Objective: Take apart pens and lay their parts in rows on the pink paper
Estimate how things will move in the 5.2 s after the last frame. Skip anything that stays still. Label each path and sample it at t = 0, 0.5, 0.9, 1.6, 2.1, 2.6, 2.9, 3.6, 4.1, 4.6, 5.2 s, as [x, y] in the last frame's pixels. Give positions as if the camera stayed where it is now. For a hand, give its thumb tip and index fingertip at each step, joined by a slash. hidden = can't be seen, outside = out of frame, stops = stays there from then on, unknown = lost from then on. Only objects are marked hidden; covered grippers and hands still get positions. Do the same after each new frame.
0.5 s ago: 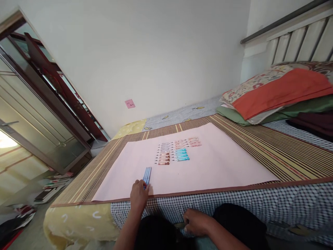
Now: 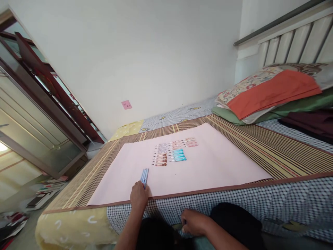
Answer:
blue pen (rear barrel with blue topper): [146, 181] [147, 181] [150, 184] [167, 182] [177, 163] [180, 155] [182, 152] [186, 154] [188, 154] [189, 153] [193, 153]
left hand: [145, 185]/[144, 187] [147, 186]/[147, 186] [150, 190]/[150, 188] [170, 184]/[169, 183] [183, 163]/[180, 163] [173, 152]/[173, 154] [175, 154]/[175, 154] [174, 151]/[178, 159] [172, 151]/[178, 158] [174, 151]/[178, 157] [173, 154]/[173, 155]
right hand: [186, 233]/[184, 231] [187, 232]/[186, 231] [186, 232]/[185, 231] [187, 233]/[185, 231] [188, 170]/[182, 174] [184, 150]/[188, 156] [184, 149]/[183, 152] [181, 152]/[181, 156] [182, 152]/[183, 156] [183, 152]/[184, 155] [189, 149]/[188, 151]

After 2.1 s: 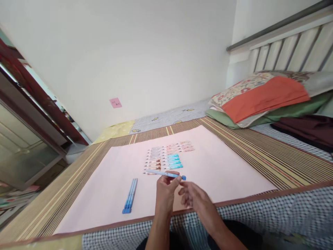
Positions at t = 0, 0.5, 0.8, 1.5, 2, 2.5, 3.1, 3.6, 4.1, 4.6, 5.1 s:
blue pen (rear barrel with blue topper): [174, 176] [177, 163] [178, 160] [184, 161] [185, 162] [187, 161] [191, 160] [176, 166] [170, 178] [179, 183] [178, 183]
pale blue pen front barrel: hidden hidden hidden hidden hidden hidden [168, 163] [166, 161] [163, 161] [179, 164] [176, 163]
white pen refill: hidden hidden hidden hidden hidden hidden [178, 161] [169, 155] [167, 155] [184, 159] [192, 156]
left hand: [181, 175]/[178, 174] [169, 160]/[168, 161] [171, 162]/[171, 162] [170, 159]/[174, 167] [167, 159]/[173, 166] [169, 159]/[174, 166] [168, 162]/[168, 162] [165, 161]/[164, 162] [163, 162]/[163, 163] [176, 164]/[176, 165] [175, 164]/[174, 166]
right hand: [187, 184]/[179, 187] [182, 157]/[185, 165] [181, 156]/[179, 159] [177, 160]/[178, 164] [178, 160]/[179, 163] [180, 159]/[181, 163] [186, 156]/[185, 158] [173, 166]/[174, 167] [168, 169]/[171, 173] [183, 156]/[185, 160] [196, 151]/[196, 155]

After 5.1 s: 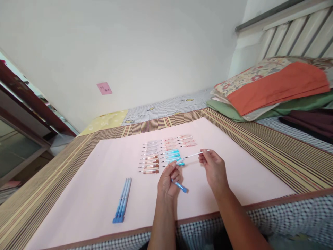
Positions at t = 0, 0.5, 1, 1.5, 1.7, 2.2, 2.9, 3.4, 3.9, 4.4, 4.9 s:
blue pen (rear barrel with blue topper): [180, 186] [181, 185] [184, 188] [184, 186] [184, 186] [185, 185] [185, 185] [189, 193] [186, 187] stops
pale blue pen front barrel: [178, 162] [178, 162] [183, 165] [192, 148] [192, 147] [191, 146] [190, 147] [189, 146] stops
white pen refill: [197, 154] [206, 165] hidden hidden hidden hidden hidden [182, 155] [177, 155] [183, 157] [189, 149]
left hand: [176, 163]/[175, 165] [178, 163]/[176, 162] [184, 164]/[181, 163] [179, 160]/[179, 163] [179, 160]/[179, 163] [179, 160]/[180, 162] [179, 161]/[180, 162] [188, 162]/[192, 167] [182, 161]/[183, 167] [180, 159]/[179, 164] [180, 160]/[179, 164]
right hand: [202, 148]/[201, 152] [204, 149]/[202, 150] [193, 162]/[190, 164] [199, 147]/[197, 148] [200, 147]/[198, 147] [198, 146]/[196, 146] [196, 144]/[196, 145] [191, 141]/[186, 145] [191, 145]/[188, 149] [198, 155]/[196, 157] [197, 148]/[197, 150]

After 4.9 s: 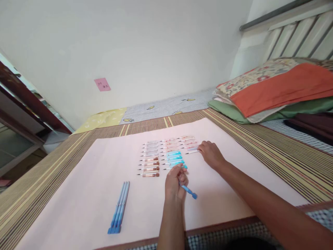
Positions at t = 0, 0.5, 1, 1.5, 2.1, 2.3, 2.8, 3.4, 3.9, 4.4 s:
blue pen (rear barrel with blue topper): [189, 191] [190, 192] [190, 192] [183, 183] [197, 171] [198, 171] [197, 168] [200, 168] [197, 162] [194, 152]
left hand: [183, 163]/[181, 167] [183, 164]/[182, 167] [183, 162]/[183, 166] [162, 158]/[175, 160] [179, 160]/[184, 162] [187, 163]/[187, 164] [189, 164]/[187, 166] [191, 164]/[188, 168] [187, 160]/[185, 163] [180, 159]/[179, 163]
right hand: [200, 150]/[199, 152] [198, 149]/[198, 152] [197, 150]/[196, 154] [189, 188]/[188, 187] [200, 172]/[200, 173] [202, 171]/[201, 173] [205, 170]/[201, 167] [206, 168]/[202, 163] [199, 160]/[196, 161] [196, 152]/[195, 154]

